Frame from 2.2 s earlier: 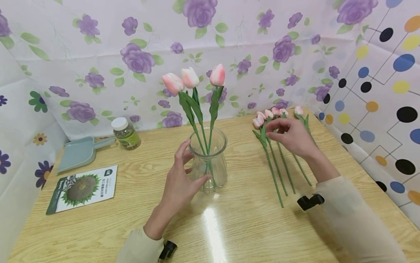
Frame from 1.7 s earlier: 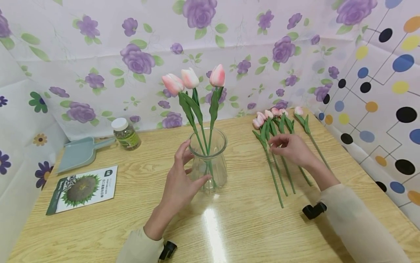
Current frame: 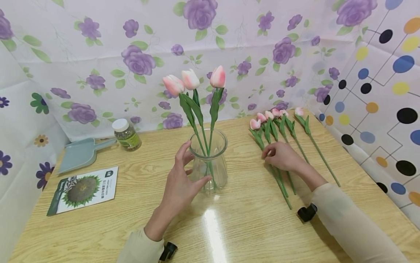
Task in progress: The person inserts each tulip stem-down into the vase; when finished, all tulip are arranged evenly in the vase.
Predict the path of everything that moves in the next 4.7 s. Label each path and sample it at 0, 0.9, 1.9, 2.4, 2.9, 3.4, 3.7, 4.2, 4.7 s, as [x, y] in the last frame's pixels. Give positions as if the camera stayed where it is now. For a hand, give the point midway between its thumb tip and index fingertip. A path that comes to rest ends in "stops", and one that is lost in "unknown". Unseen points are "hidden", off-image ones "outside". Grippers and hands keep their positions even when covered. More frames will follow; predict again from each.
pink artificial tulip: [269, 160] [262, 155] [261, 141] [261, 135] [260, 130] [257, 127] [257, 123] [254, 115] [253, 110]
right hand: [260, 158] [255, 156] [254, 140] [254, 133] [254, 125] [253, 122] [253, 118] [250, 110] [247, 105]

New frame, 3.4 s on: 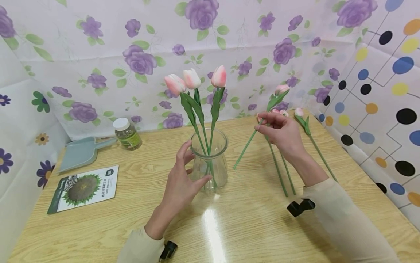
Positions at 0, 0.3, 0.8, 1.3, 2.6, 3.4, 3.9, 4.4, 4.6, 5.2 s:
pink artificial tulip: [258, 126] [257, 122] [255, 115] [254, 109] [239, 105] [228, 117] [223, 121] [219, 130] stops
right hand: [254, 122] [253, 118] [250, 110] [248, 105] [227, 119] [220, 130] [217, 132] [219, 135] [222, 134] [258, 122]

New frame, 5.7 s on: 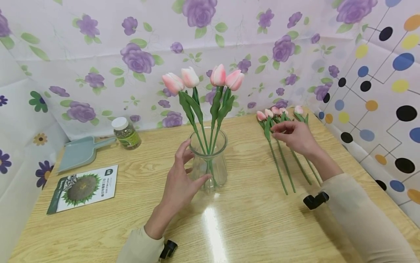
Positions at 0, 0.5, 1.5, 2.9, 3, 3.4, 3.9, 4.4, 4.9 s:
pink artificial tulip: [272, 150] [272, 150] [272, 151] [261, 153] [261, 153] [260, 148] [261, 140] [264, 131] [263, 123]
right hand: [268, 132] [268, 141] [265, 149] [254, 154] [253, 153] [253, 149] [254, 141] [257, 130] [257, 122]

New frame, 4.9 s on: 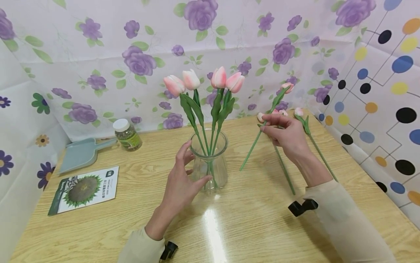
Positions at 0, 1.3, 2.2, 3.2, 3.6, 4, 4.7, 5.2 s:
pink artificial tulip: [264, 125] [262, 113] [260, 98] [241, 110] [236, 117] [234, 120] [226, 131] [226, 131]
right hand: [257, 123] [256, 109] [247, 108] [227, 129] [225, 132] [223, 134] [224, 140] [246, 127]

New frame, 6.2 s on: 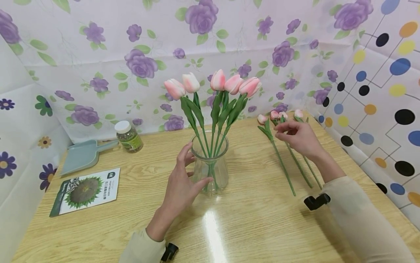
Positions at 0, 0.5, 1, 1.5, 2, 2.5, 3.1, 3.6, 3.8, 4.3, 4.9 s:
pale pink artificial tulip: [277, 151] [277, 151] [277, 151] [277, 152] [275, 151] [272, 151] [273, 143] [276, 135] [277, 133] [277, 129] [278, 122]
right hand: [271, 132] [272, 142] [271, 147] [269, 149] [268, 151] [266, 149] [267, 142] [269, 135] [269, 132] [270, 126] [269, 116]

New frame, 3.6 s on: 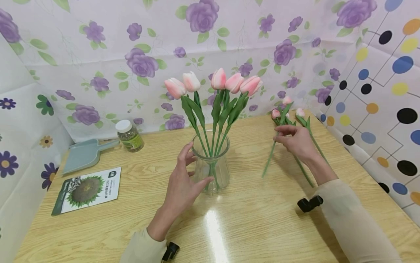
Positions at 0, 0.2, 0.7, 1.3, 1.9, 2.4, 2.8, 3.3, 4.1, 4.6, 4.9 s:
pale pink artificial tulip: [277, 135] [278, 132] [278, 128] [279, 121] [278, 113] [276, 107] [275, 104] [274, 101] [260, 102] [235, 111] [226, 111]
right hand: [270, 134] [271, 131] [271, 125] [271, 116] [271, 109] [268, 106] [266, 103] [261, 104] [245, 113] [224, 121] [217, 121]

